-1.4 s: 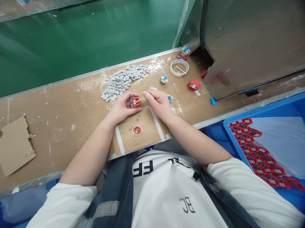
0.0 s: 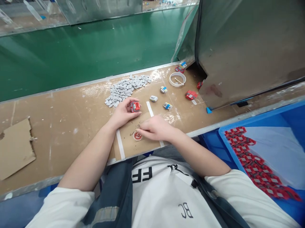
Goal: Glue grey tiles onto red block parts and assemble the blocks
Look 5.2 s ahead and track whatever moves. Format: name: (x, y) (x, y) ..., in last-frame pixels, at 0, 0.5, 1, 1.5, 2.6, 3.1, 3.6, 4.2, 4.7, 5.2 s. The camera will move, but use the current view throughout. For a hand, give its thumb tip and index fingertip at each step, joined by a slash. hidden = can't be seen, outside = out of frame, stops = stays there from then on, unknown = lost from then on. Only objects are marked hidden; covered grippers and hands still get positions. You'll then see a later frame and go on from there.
red block part: (135, 106) (132, 104) (125, 109) (127, 109) (127, 109) (133, 106) (135, 120) (138, 126) (140, 126) (139, 129)
blue, yellow and white block piece: (163, 89) (163, 89) (131, 94) (119, 103) (118, 101) (129, 98) (133, 109) (137, 113) (140, 112) (140, 114)
left hand: (143, 115)/(139, 102) (141, 112)/(137, 100) (118, 95)/(131, 110) (120, 95)/(128, 111) (119, 94)/(129, 110) (124, 102)/(134, 103) (139, 129)/(129, 115) (144, 135)/(125, 122) (146, 131)/(129, 122) (145, 136)/(128, 125)
right hand: (136, 131)/(150, 134) (161, 92)/(162, 90) (136, 99)/(137, 94) (130, 105)/(127, 104) (131, 102)/(126, 99) (131, 110)/(126, 95) (131, 125)/(139, 112) (135, 132)/(143, 120) (138, 129)/(145, 119) (140, 129)/(145, 122)

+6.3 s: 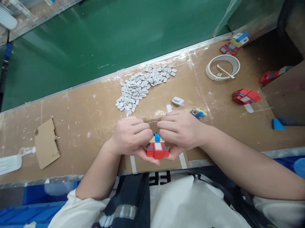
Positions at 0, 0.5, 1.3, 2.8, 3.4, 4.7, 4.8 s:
red block part: (158, 151) (157, 149) (156, 144) stops
blue, yellow and white block piece: (157, 138) (156, 137) (155, 133) (155, 134) (153, 134) stops
left hand: (166, 166)/(143, 142) (165, 165)/(144, 142) (166, 158)/(138, 140) (164, 156)/(138, 141) stops
right hand: (156, 158)/(167, 139) (155, 156)/(167, 138) (155, 149)/(164, 136) (153, 152)/(163, 135) stops

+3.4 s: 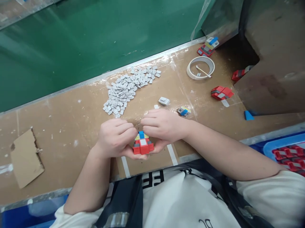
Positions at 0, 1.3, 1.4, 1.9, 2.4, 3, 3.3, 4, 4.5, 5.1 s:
red block part: (143, 146) (143, 146) (143, 146) (143, 146) (143, 146) (143, 146) (143, 146) (138, 136) (132, 119) (113, 136)
blue, yellow and white block piece: (142, 136) (141, 135) (141, 135) (141, 135) (141, 135) (141, 134) (141, 134) (134, 125) (130, 109) (115, 122)
left hand: (153, 154)/(127, 144) (152, 157)/(126, 144) (152, 156)/(126, 144) (152, 158)/(127, 144) (152, 157)/(127, 143) (152, 157)/(128, 143) (152, 157)/(127, 143) (143, 143)/(129, 128) (139, 127)/(126, 99) (113, 148)/(117, 120)
right hand: (143, 154)/(150, 135) (142, 153)/(150, 135) (142, 153)/(151, 135) (143, 154)/(151, 135) (143, 153)/(150, 135) (143, 153)/(150, 135) (142, 153)/(150, 135) (140, 139)/(137, 127) (138, 117)/(127, 111) (135, 115)/(131, 114)

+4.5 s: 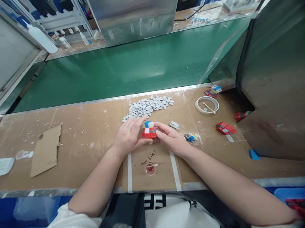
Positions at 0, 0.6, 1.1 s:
red block part: (149, 133) (137, 142) (152, 140)
blue, yellow and white block piece: (149, 125) (141, 132) (153, 131)
left hand: (153, 141)/(148, 117) (137, 151)/(142, 131) (155, 145)/(157, 134)
right hand: (155, 132)/(145, 126) (152, 131)/(148, 129) (150, 143)/(145, 135)

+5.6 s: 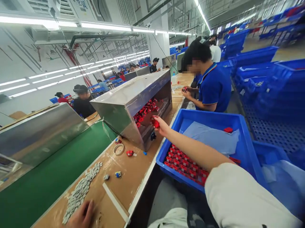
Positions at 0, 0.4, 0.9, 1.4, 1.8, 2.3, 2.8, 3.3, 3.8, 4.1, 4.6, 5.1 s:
thin wooden glue stick: hidden outside outside outside outside (100, 227) (102, 225) (98, 198) (98, 197) (98, 201) outside outside
red block part: (154, 122) (108, 189) (85, 205) (87, 201) (91, 204) (90, 208) (95, 203) (95, 204) (96, 203) (95, 204) (91, 202) (90, 201)
red block part: (157, 125) (111, 195) (114, 186) (116, 180) stops
left hand: (92, 203)/(92, 208) (80, 212)/(92, 197) (87, 203)/(88, 197) (88, 201)/(90, 193) (94, 203)/(95, 194) (98, 205)/(92, 202) (101, 206)/(96, 197) (101, 207)/(98, 198) (102, 207)/(99, 198) (101, 207)/(98, 198) (97, 205)/(93, 196) (96, 204)/(92, 196)
right hand: (153, 115)/(151, 118) (108, 203)/(104, 198) (104, 199)/(106, 195) outside/(111, 221) outside/(109, 220) outside/(106, 222) (96, 227)/(107, 221) (96, 193)/(106, 194) (95, 195)/(105, 195) (94, 199)/(106, 199) (104, 183)/(109, 182) (106, 166)/(106, 166)

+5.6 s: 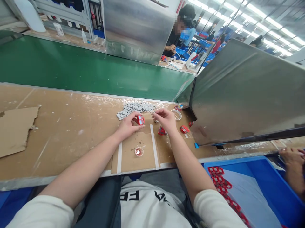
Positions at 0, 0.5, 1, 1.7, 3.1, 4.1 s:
red block part: (141, 120) (142, 124) (141, 125) (143, 127) (142, 126) (140, 119)
small grey tile: (153, 114) (146, 123) (146, 126) (145, 127) (145, 127) hidden
left hand: (145, 126)/(142, 118) (145, 130)/(145, 121) (142, 129)/(145, 123) (145, 131)/(147, 124) (145, 131)/(147, 123) (145, 125)/(144, 113)
right hand: (152, 113)/(153, 114) (146, 124)/(146, 124) (146, 126)/(146, 127) (145, 127)/(146, 131) (146, 127)/(145, 131) (141, 147)/(150, 148)

